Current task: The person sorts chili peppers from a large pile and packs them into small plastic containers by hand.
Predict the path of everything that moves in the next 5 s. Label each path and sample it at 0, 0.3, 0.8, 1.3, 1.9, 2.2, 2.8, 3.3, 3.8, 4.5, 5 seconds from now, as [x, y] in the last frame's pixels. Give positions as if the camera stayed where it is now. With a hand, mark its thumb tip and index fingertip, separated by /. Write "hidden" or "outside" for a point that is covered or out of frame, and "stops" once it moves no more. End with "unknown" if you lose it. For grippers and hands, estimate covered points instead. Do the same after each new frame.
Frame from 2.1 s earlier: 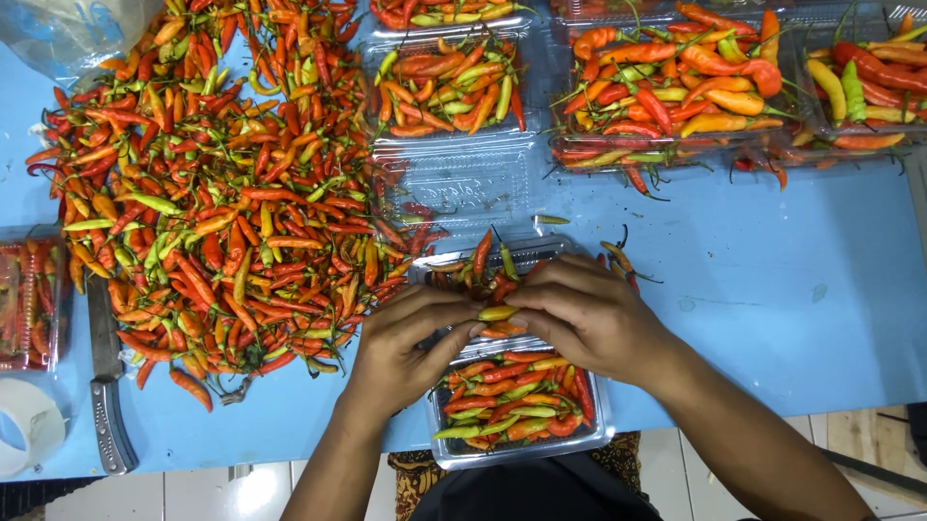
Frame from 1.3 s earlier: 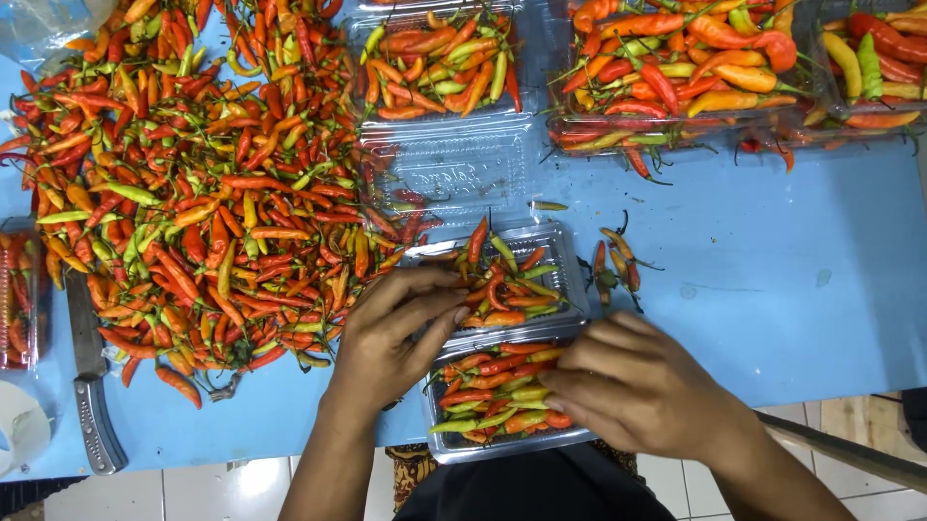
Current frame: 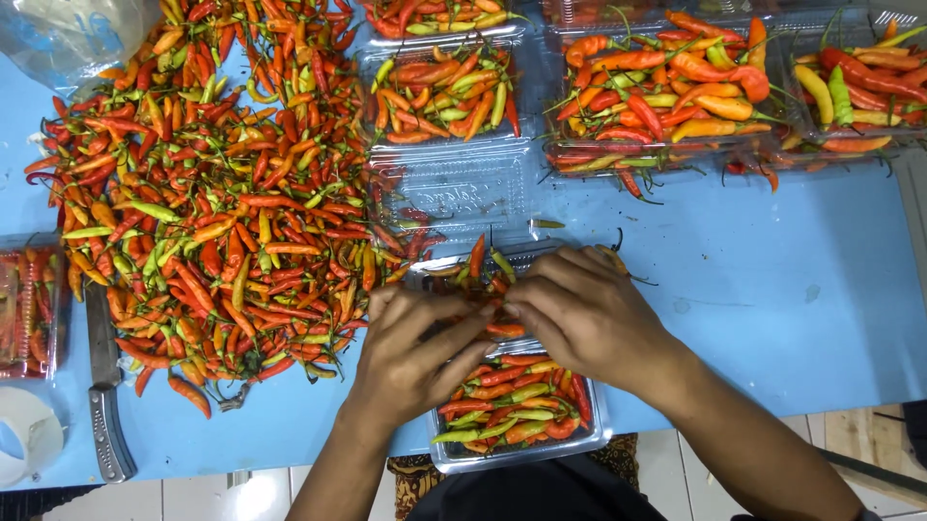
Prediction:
curved red-orange chili: [492, 316] [489, 324] [485, 337] [556, 377] [544, 375] [542, 374] stops
light green chili: [537, 285] [537, 285] [537, 285] [537, 285] [537, 285] [537, 285] [513, 312] [491, 336] [485, 340] [484, 371] [448, 399]
left hand: [489, 340]/[492, 322] [473, 326]/[477, 305] [476, 346]/[482, 318] [462, 323]/[462, 303] [463, 321]/[459, 298] [464, 321]/[461, 298] [461, 316]/[464, 300] [477, 348]/[482, 332] [465, 342]/[472, 338] [450, 333]/[453, 331] [443, 328]/[442, 326]
right hand: [514, 305]/[508, 302] [504, 330]/[491, 328] [517, 337]/[507, 342] [584, 400]/[578, 383] [565, 407]/[561, 382] [552, 393]/[543, 363] [522, 293]/[509, 294] [519, 328]/[509, 317] [512, 336]/[495, 333] [506, 369]/[498, 364] [461, 413]/[483, 401]

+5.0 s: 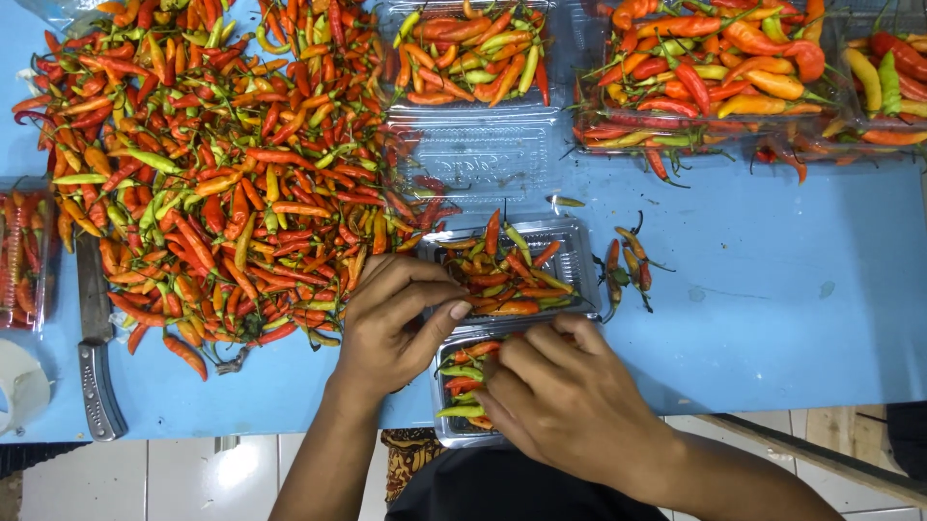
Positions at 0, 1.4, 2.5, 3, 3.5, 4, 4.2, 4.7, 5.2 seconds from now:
straight orange chili: hidden hidden [492, 297] [489, 292] [501, 411] stops
handful of mixed chilies: [501, 272] [501, 272] [501, 272] [501, 272] [501, 272] [501, 272] [501, 272] [490, 285] [463, 289]
left hand: [464, 300]/[462, 298] [462, 279]/[469, 272] [476, 299]/[473, 288] [470, 298]/[463, 287] [481, 420]/[476, 406] [442, 345]/[435, 317] [470, 316]/[465, 253] [461, 323]/[480, 241] [440, 313]/[456, 257]
right hand: [477, 388]/[499, 378] [532, 271]/[513, 249] [510, 301]/[497, 283] [515, 297]/[501, 288] [535, 413]/[529, 402] [567, 321]/[558, 275] [546, 314]/[541, 250] [521, 308]/[511, 259] [489, 308]/[468, 257]

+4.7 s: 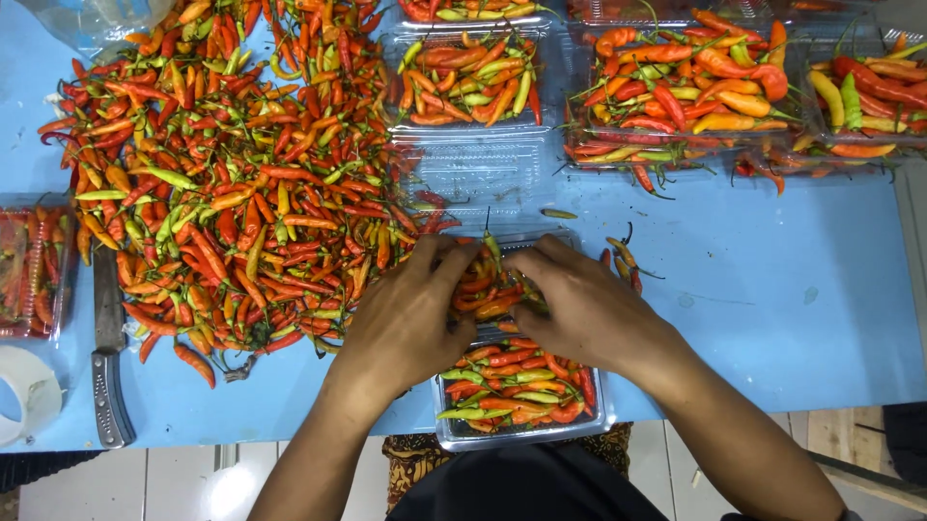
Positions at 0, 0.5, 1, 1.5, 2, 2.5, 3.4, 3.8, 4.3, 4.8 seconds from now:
handful of mixed chilies: [487, 288] [461, 291] [353, 295] [341, 290] stops
small bunch of orange and red chilies: hidden hidden hidden [448, 282] [455, 290] [469, 291] [371, 303] [373, 305] hidden hidden
left hand: [460, 327]/[477, 250] [440, 317]/[456, 264] [344, 318]/[341, 290] [354, 317]/[339, 278] [466, 314]/[445, 263] [469, 318]/[470, 261] [361, 313]/[346, 283] [384, 318]/[351, 281] [428, 330]/[419, 294] [437, 327]/[430, 289]
right hand: [518, 313]/[507, 267] [487, 311]/[467, 264] [400, 312]/[351, 262] [507, 292]/[485, 256] [496, 293]/[471, 262] [497, 313]/[480, 274] [419, 304]/[373, 288] [475, 320]/[435, 281] [492, 318]/[458, 279] [474, 303]/[437, 268]

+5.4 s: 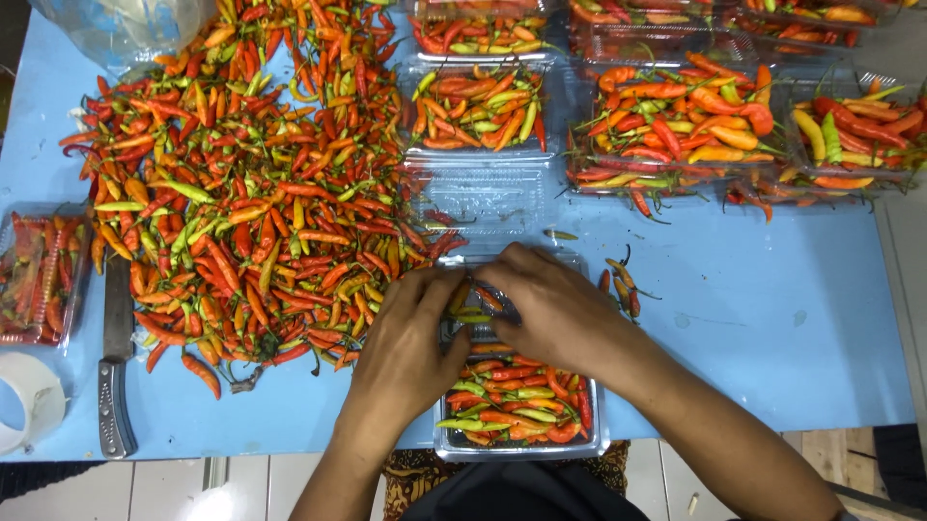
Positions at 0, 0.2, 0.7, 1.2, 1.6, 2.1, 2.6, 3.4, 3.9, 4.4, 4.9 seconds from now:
small bunch of red and yellow chilies: [477, 302] [479, 300] [486, 303] [484, 300] [485, 298] [464, 301] [381, 328] stops
left hand: [462, 332]/[465, 271] [461, 326]/[464, 266] [462, 322]/[480, 270] [461, 324]/[480, 264] [462, 326]/[487, 264] [446, 328]/[466, 262] [344, 322]/[320, 275] [473, 350]/[482, 336] [467, 377]/[467, 372] [470, 393]/[483, 381] [440, 384]/[454, 374]
right hand: [497, 320]/[476, 275] [497, 315]/[478, 271] [497, 317]/[484, 275] [500, 316]/[483, 271] [502, 318]/[489, 274] [475, 319]/[461, 285] [448, 320]/[411, 280] [496, 320]/[488, 320] [509, 319]/[493, 304] [370, 317]/[338, 318] [521, 312]/[509, 297]

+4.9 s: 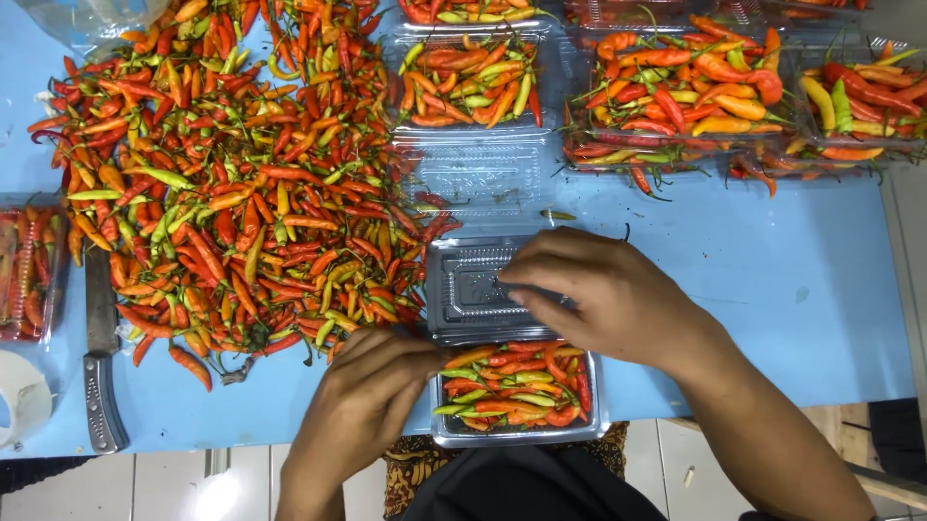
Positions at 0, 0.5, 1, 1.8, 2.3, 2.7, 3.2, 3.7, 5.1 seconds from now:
left hand: [431, 372]/[445, 362] [455, 388]/[468, 377] [431, 360]/[422, 322] [472, 405]/[441, 332] [488, 415]/[445, 334] [473, 387]/[423, 320] [468, 357]/[401, 285] [476, 350]/[416, 275] [466, 342]/[405, 274]
right hand: [513, 296]/[500, 281] [508, 297]/[497, 297] [630, 305]/[622, 292] [592, 336]/[600, 301] [589, 346]/[598, 303] [590, 348]/[606, 299] [582, 328]/[603, 276] [584, 337]/[605, 281] [586, 310]/[617, 257]

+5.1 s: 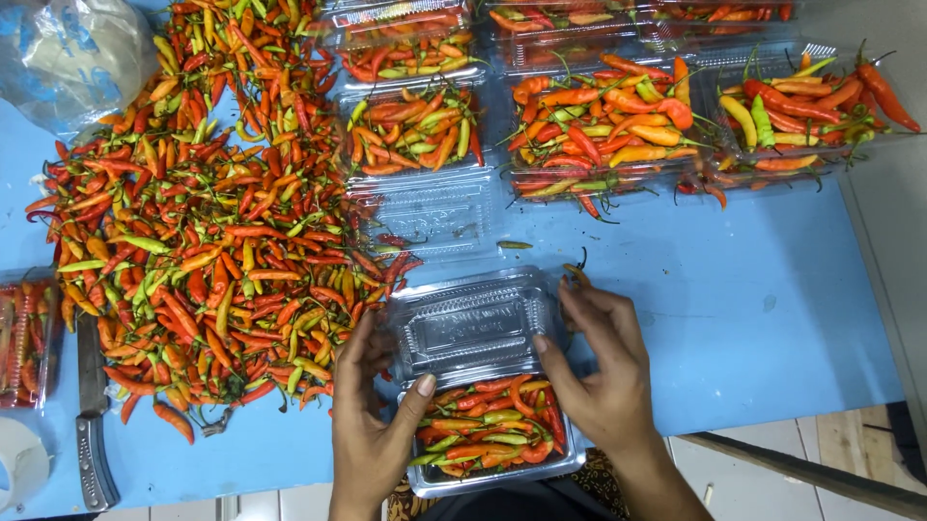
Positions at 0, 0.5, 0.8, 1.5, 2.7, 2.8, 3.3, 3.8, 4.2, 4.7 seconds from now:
left hand: [426, 378]/[366, 316] [420, 363]/[375, 309] [412, 348]/[380, 310] [414, 349]/[393, 309] [416, 337]/[412, 306] [420, 334]/[418, 304] [416, 352]/[389, 308] [407, 371]/[386, 344] [408, 379]/[384, 354] [412, 368]/[406, 341]
right hand: [540, 339]/[563, 285] [533, 307]/[532, 274] [534, 306]/[533, 280] [541, 291]/[543, 301] [531, 315]/[544, 316] [529, 312]/[540, 315] [543, 337]/[536, 314] [545, 342]/[551, 312] [540, 349]/[555, 322] [536, 341]/[543, 338]

